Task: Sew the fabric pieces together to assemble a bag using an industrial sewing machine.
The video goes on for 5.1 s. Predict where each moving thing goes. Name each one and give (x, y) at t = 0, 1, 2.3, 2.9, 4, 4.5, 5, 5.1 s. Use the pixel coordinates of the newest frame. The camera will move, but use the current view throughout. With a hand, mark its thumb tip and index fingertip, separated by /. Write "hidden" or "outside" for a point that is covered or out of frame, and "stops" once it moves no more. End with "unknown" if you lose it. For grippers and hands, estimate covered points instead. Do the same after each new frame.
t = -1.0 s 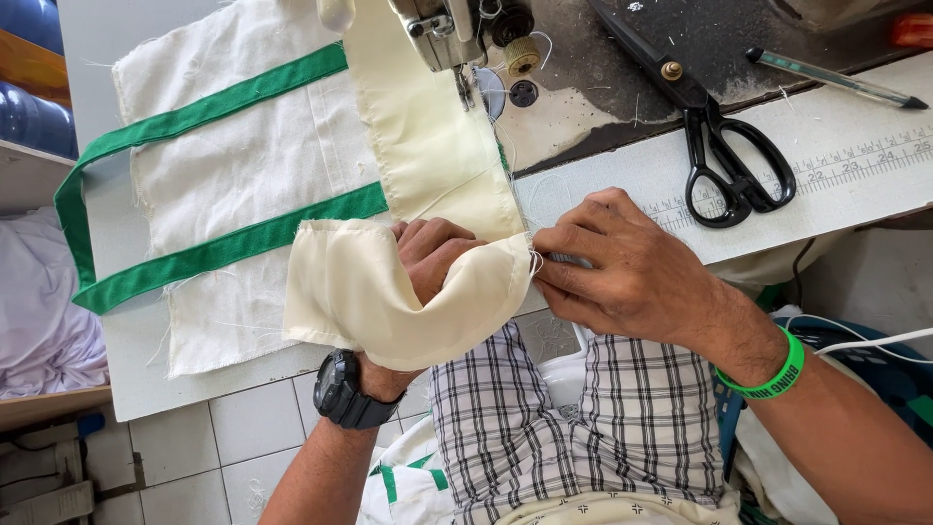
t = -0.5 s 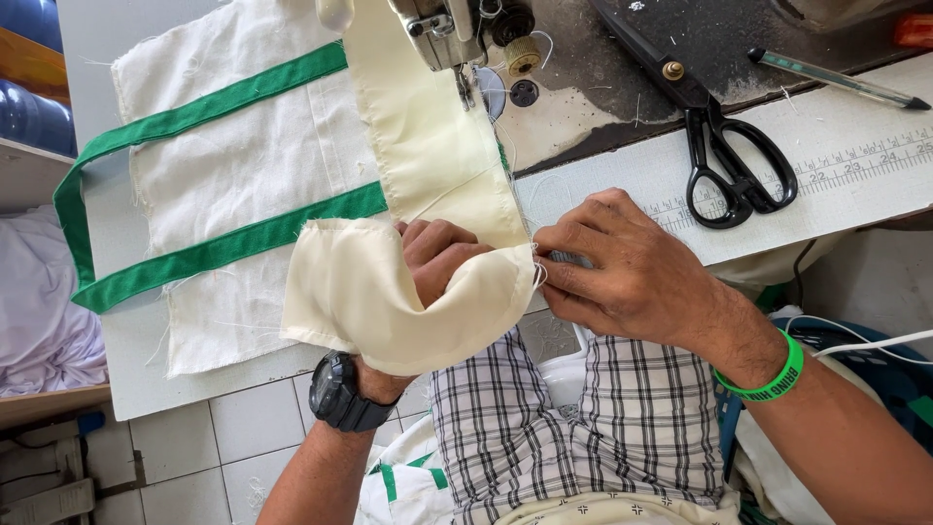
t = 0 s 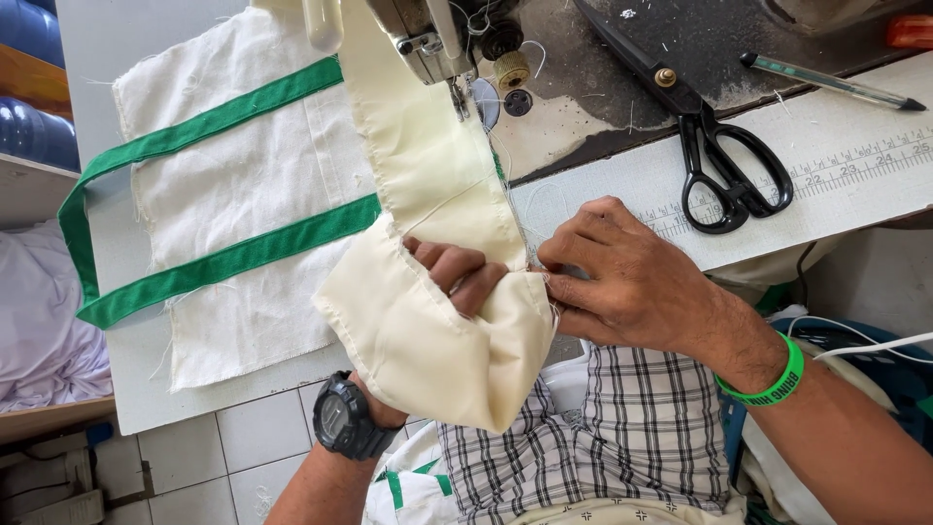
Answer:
cream fabric strip: (449, 226) (457, 239) (463, 232) (457, 227) (458, 203) (460, 204) (464, 209) (467, 208)
left hand: (499, 302)/(497, 271) (495, 321)/(497, 282) (497, 307)/(490, 290) (496, 320)/(504, 279) (462, 89)/(462, 46) (441, 75)/(447, 15) (448, 80)/(440, 43) (452, 78)/(450, 36)
right hand: (529, 308)/(550, 283) (542, 297)/(549, 280) (542, 291)/(551, 282) (537, 298)/(541, 278) (537, 306)/(544, 289) (536, 306)/(539, 302) (540, 312)/(541, 301) (542, 310)/(544, 302)

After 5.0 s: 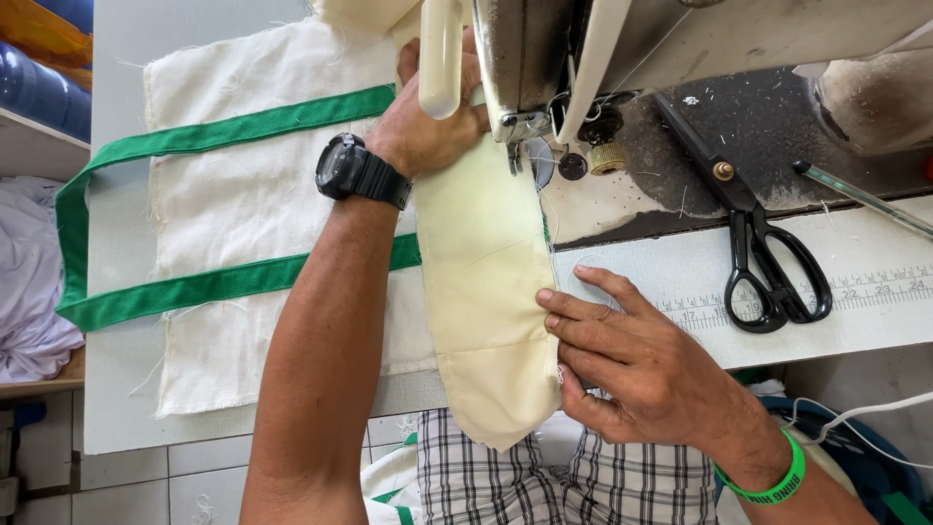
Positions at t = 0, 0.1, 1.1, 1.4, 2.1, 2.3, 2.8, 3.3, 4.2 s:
cream fabric strip: (484, 248) (487, 247) (482, 250) (484, 252) (485, 244) (484, 250) (477, 235) (477, 221) (483, 224)
white bag panel with green handle: (277, 211) (277, 211) (277, 211) (277, 211) (277, 211) (282, 207) (284, 184) (276, 180) (310, 169)
left hand: (482, 116)/(479, 79) (486, 114)/(490, 73) (481, 98)/(489, 42) (483, 96)/(500, 64) (482, 107)/(501, 89) (478, 109)/(503, 90) (464, 82)/(501, 78) (466, 83)/(491, 31) (518, 315)/(527, 296)
right hand: (554, 369)/(554, 356) (557, 368)/(557, 359) (552, 365)/(567, 366) (551, 366)/(561, 368) (555, 365)/(557, 360) (551, 368)/(560, 362) (543, 336)/(550, 336) (538, 323)/(550, 322) (563, 325)/(554, 301)

